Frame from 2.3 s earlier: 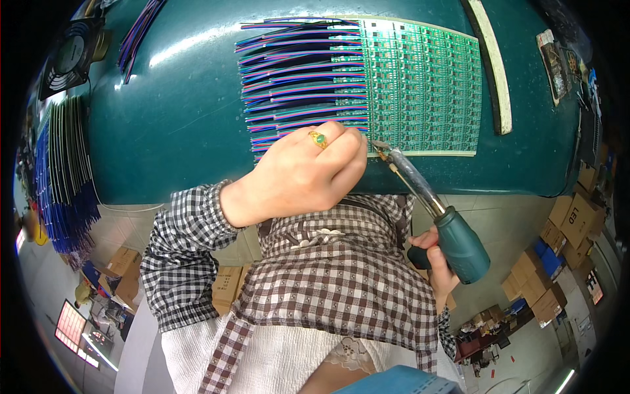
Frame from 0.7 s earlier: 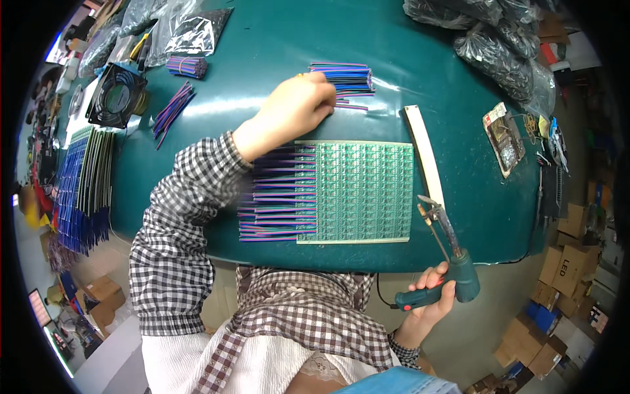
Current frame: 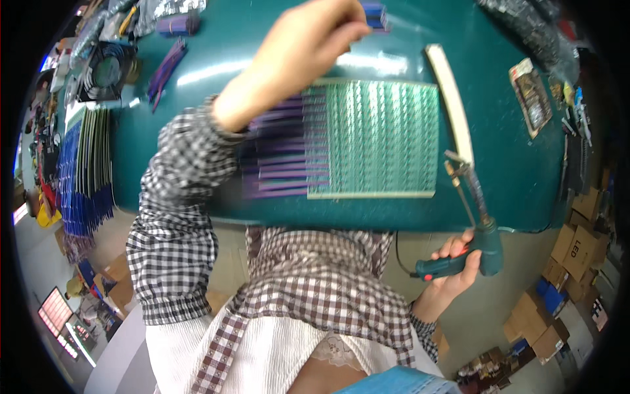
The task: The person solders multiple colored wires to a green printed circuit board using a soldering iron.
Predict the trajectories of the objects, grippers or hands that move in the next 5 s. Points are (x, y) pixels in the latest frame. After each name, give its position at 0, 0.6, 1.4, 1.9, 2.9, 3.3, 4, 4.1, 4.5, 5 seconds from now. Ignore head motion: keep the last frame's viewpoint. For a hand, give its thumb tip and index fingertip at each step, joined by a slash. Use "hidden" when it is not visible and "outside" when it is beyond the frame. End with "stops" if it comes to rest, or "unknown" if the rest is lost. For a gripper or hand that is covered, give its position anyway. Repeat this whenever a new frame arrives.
teal soldering gun: (484, 235) (474, 234) (468, 241) (444, 251) (426, 251) stops
multicolored ribbon wire: (359, 108) (346, 178) hidden hidden hidden hidden hidden hidden hidden hidden
left hand: (365, 35)/(359, 29) (332, 186)/(346, 175) (325, 200)/(344, 181) stops
right hand: (479, 255)/(465, 235) (469, 255)/(455, 237) (460, 262)/(448, 243) (428, 271)/(428, 248) (406, 273)/(410, 251) (402, 272)/(402, 261) (401, 271)/(407, 250) (403, 272)/(408, 251) stops

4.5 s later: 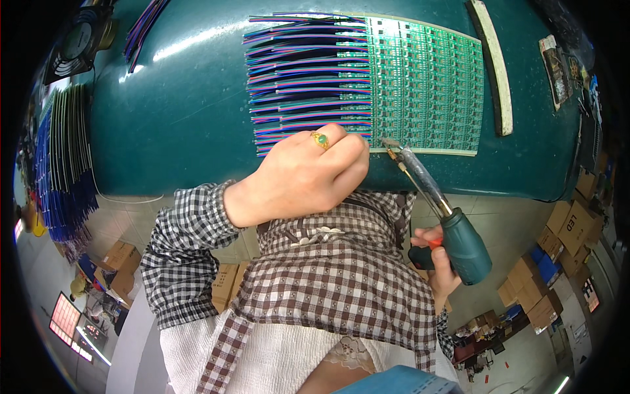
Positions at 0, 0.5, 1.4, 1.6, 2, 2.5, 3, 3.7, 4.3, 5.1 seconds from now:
right hand: (434, 248)/(433, 230) (432, 250)/(433, 226) (427, 250)/(431, 224) (429, 251)/(434, 225) (431, 250)/(430, 230) (428, 251)/(432, 224) (426, 251)/(424, 240) (435, 251)/(434, 228) (431, 250)/(434, 225) (428, 253)/(426, 238)

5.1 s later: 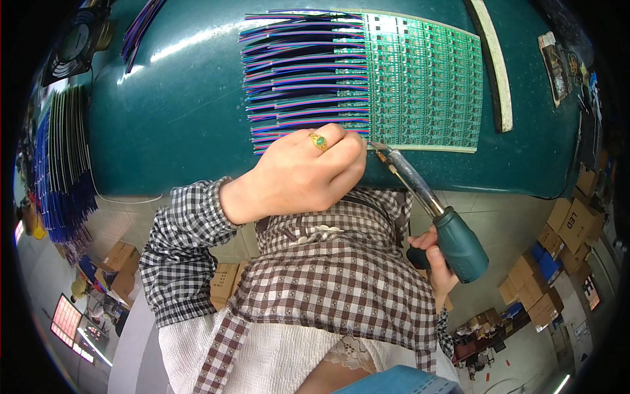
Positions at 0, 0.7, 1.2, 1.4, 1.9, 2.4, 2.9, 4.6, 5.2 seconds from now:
teal soldering gun: (450, 226) (455, 227) (493, 212) (527, 199) (537, 189) (535, 184) (542, 186) (547, 185) (528, 184)
multicolored ribbon wire: hidden hidden (272, 154) (283, 162) (324, 194) stops
left hand: (339, 166)/(359, 147) (340, 164)/(361, 149) (336, 168)/(361, 146) (333, 93)/(377, 73) outside outside (349, 34)/(376, 12) (367, 92)/(392, 61) (368, 89)/(395, 59)
right hand: (427, 250)/(425, 235) (431, 251)/(434, 224) (479, 236)/(472, 210) (520, 221)/(506, 197) (534, 207)/(517, 188) (530, 204)/(514, 183) (539, 209)/(522, 184) (541, 211)/(525, 174) (511, 212)/(507, 175)

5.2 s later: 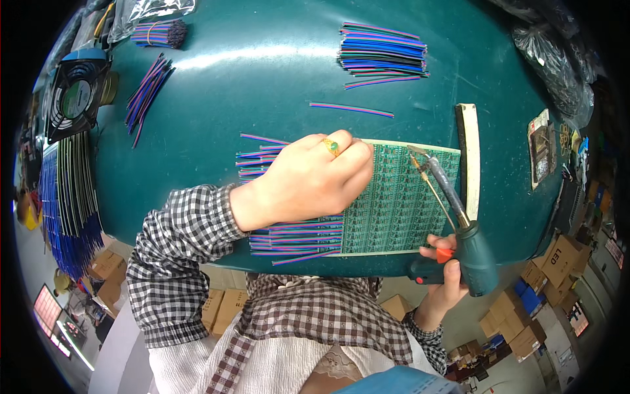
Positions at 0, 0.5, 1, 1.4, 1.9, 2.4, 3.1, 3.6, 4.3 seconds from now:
teal soldering gun: (471, 239) (453, 243) (447, 239) (447, 239) (450, 243) stops
right hand: (452, 262)/(454, 232) (427, 264)/(428, 243) (424, 260)/(425, 239) (423, 260)/(423, 239) (426, 264)/(429, 240) (422, 263)/(428, 237) (424, 264)/(428, 239) stops

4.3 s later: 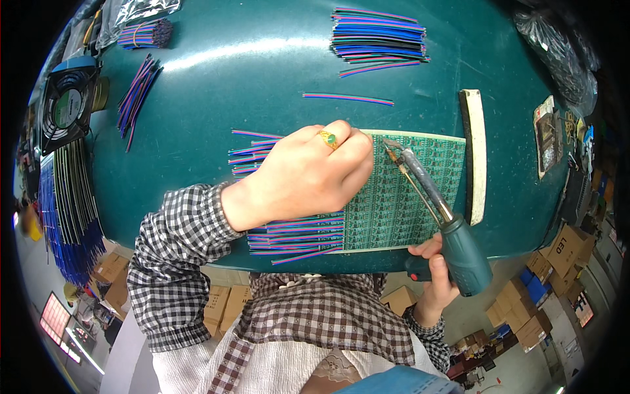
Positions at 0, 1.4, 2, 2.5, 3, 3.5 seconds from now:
teal soldering gun: (458, 235) (453, 233) (456, 235) (475, 231) stops
multicolored ribbon wire: (348, 98) (348, 98) (348, 98) (348, 98) (375, 107) hidden
left hand: (341, 165)/(363, 143) (340, 165)/(363, 143) (341, 164)/(364, 140) (352, 117)/(370, 103) (361, 96)/(366, 89) (345, 162)/(362, 141)
right hand: (432, 259)/(436, 231) (428, 256)/(432, 228) (431, 257)/(435, 231) (456, 254)/(454, 232) (458, 253)/(456, 231) (454, 252)/(451, 228)

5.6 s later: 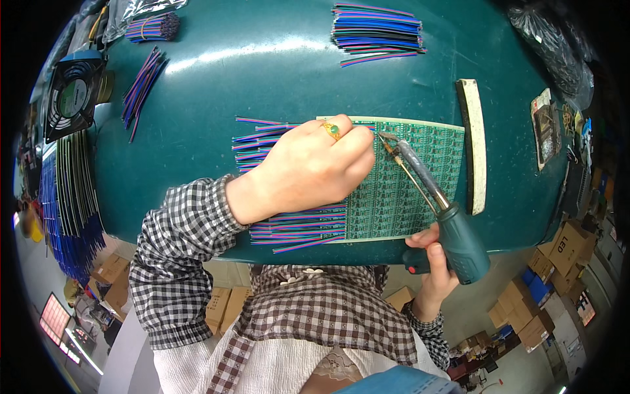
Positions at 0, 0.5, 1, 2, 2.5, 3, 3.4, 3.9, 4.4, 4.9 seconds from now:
right hand: (430, 246)/(434, 219) (428, 246)/(432, 219) (431, 248)/(434, 225) (429, 246)/(431, 224) (432, 249)/(434, 224) (437, 247)/(437, 221) (431, 248)/(429, 234) (429, 247)/(424, 238) (427, 249)/(432, 224) (431, 250)/(434, 225)

